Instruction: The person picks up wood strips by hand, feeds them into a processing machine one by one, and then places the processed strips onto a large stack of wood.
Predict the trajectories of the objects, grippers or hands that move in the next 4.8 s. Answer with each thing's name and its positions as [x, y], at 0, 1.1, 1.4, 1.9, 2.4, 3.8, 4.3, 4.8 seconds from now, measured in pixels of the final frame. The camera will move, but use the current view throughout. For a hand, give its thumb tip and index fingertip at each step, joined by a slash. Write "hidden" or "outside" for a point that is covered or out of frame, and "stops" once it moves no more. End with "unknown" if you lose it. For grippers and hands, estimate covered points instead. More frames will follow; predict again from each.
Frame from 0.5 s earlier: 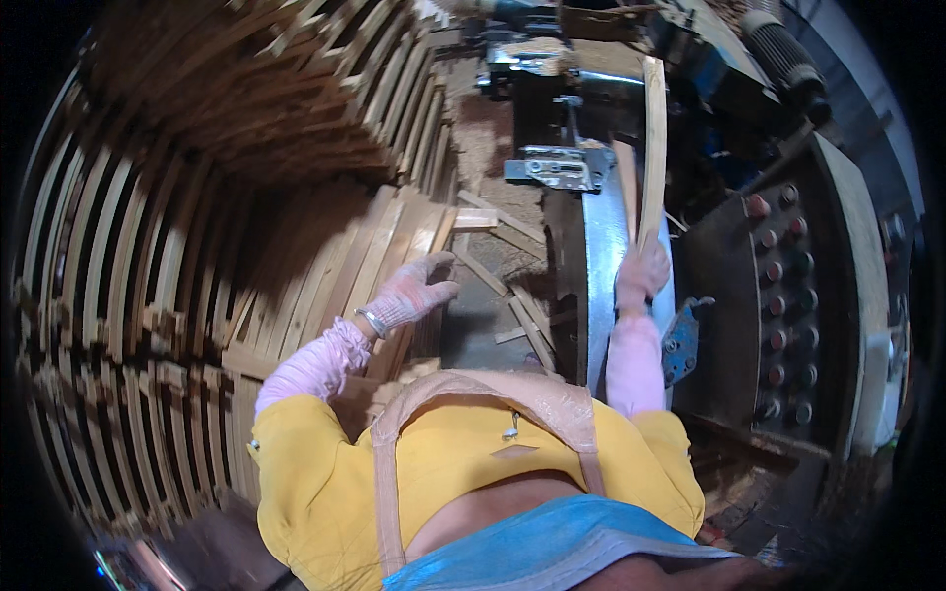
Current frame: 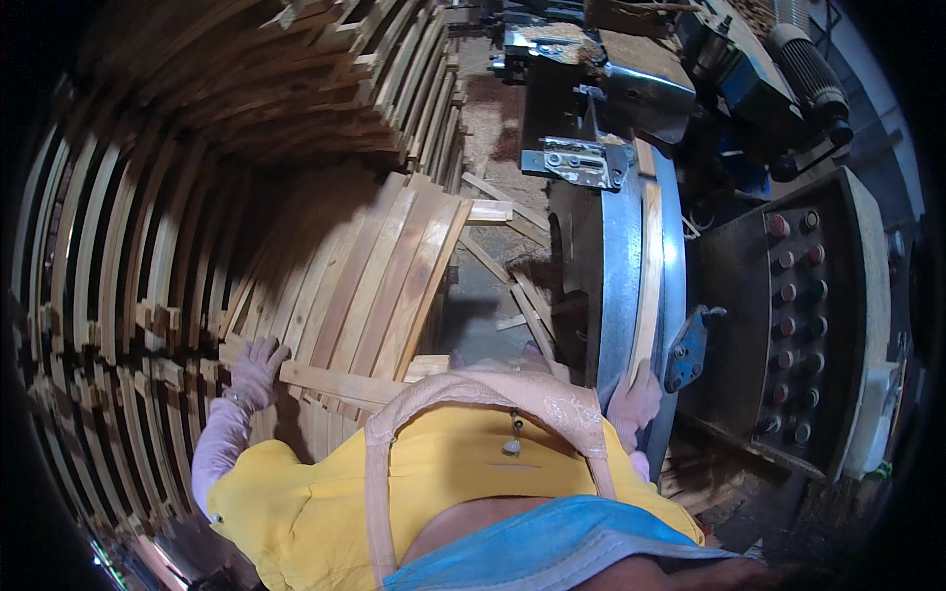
wood strip: [649, 281] [646, 150] hidden hidden hidden hidden hidden hidden
wood strip: [325, 384] [636, 280] [644, 214] [647, 143] hidden hidden hidden hidden
wood strip: [325, 378] [651, 280] [686, 200] [651, 249] [654, 212] hidden hidden hidden
wood strip: [433, 288] [433, 288] [433, 288] [433, 288] [448, 260] hidden hidden hidden
wood strip: [414, 285] [414, 285] [414, 285] [414, 285] [421, 249] [668, 161] [656, 239] [658, 194]
wood strip: [389, 281] [389, 281] [389, 281] [389, 281] [389, 281] [389, 281] [418, 243] [522, 165]
wood strip: [368, 278] [368, 278] [368, 278] [368, 278] [368, 278] [368, 278] [395, 237] [517, 161]
left hand: [275, 387]/[285, 347] [553, 279]/[544, 241] [485, 281]/[473, 248] [435, 309]/[421, 254] [416, 293]/[402, 247] [442, 264]/[417, 220] [398, 302]/[379, 257] [519, 159]/[507, 145]
right hand: [628, 369]/[647, 353] [604, 380]/[636, 356] [643, 291]/[662, 279] [628, 334]/[642, 321] [636, 275]/[649, 264] [634, 247]/[649, 233] [637, 313]/[651, 303] [572, 249]/[592, 214]

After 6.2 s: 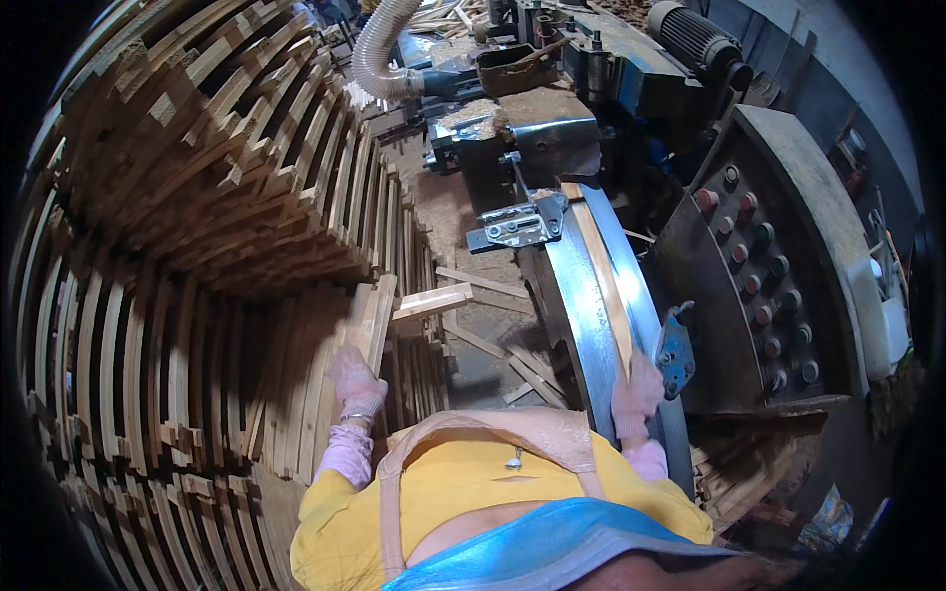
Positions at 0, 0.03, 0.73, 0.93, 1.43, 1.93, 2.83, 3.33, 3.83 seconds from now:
wood strip: [606, 288] [604, 280] [586, 214] hidden hidden hidden hidden hidden hidden
wood strip: [377, 332] [379, 329] [503, 235] [594, 306] [583, 219] [575, 194] hidden hidden hidden
wood strip: [359, 328] [361, 329] [494, 226] [607, 300] [597, 175] [615, 312] [580, 209] hidden hidden
wood strip: hidden hidden [352, 358] [352, 358] [352, 358] [359, 338] [528, 255] [590, 239] [574, 201]
wood strip: hidden hidden [332, 369] [332, 369] [332, 369] [341, 342] [538, 249] [619, 207] [608, 313]
left hand: [377, 380]/[353, 344] [377, 378]/[354, 343] [514, 237]/[514, 231] [550, 303]/[549, 287] [480, 308]/[468, 288] [363, 377]/[335, 343] [532, 242]/[534, 234] [484, 311]/[474, 293] [354, 381]/[326, 343]
right hand: [622, 370]/[635, 351] [621, 356]/[633, 338] [540, 356]/[555, 309] [601, 405]/[621, 376] [603, 263]/[621, 243] [626, 407]/[638, 391] [562, 377]/[587, 335] [610, 304]/[632, 284] [618, 400]/[633, 381]

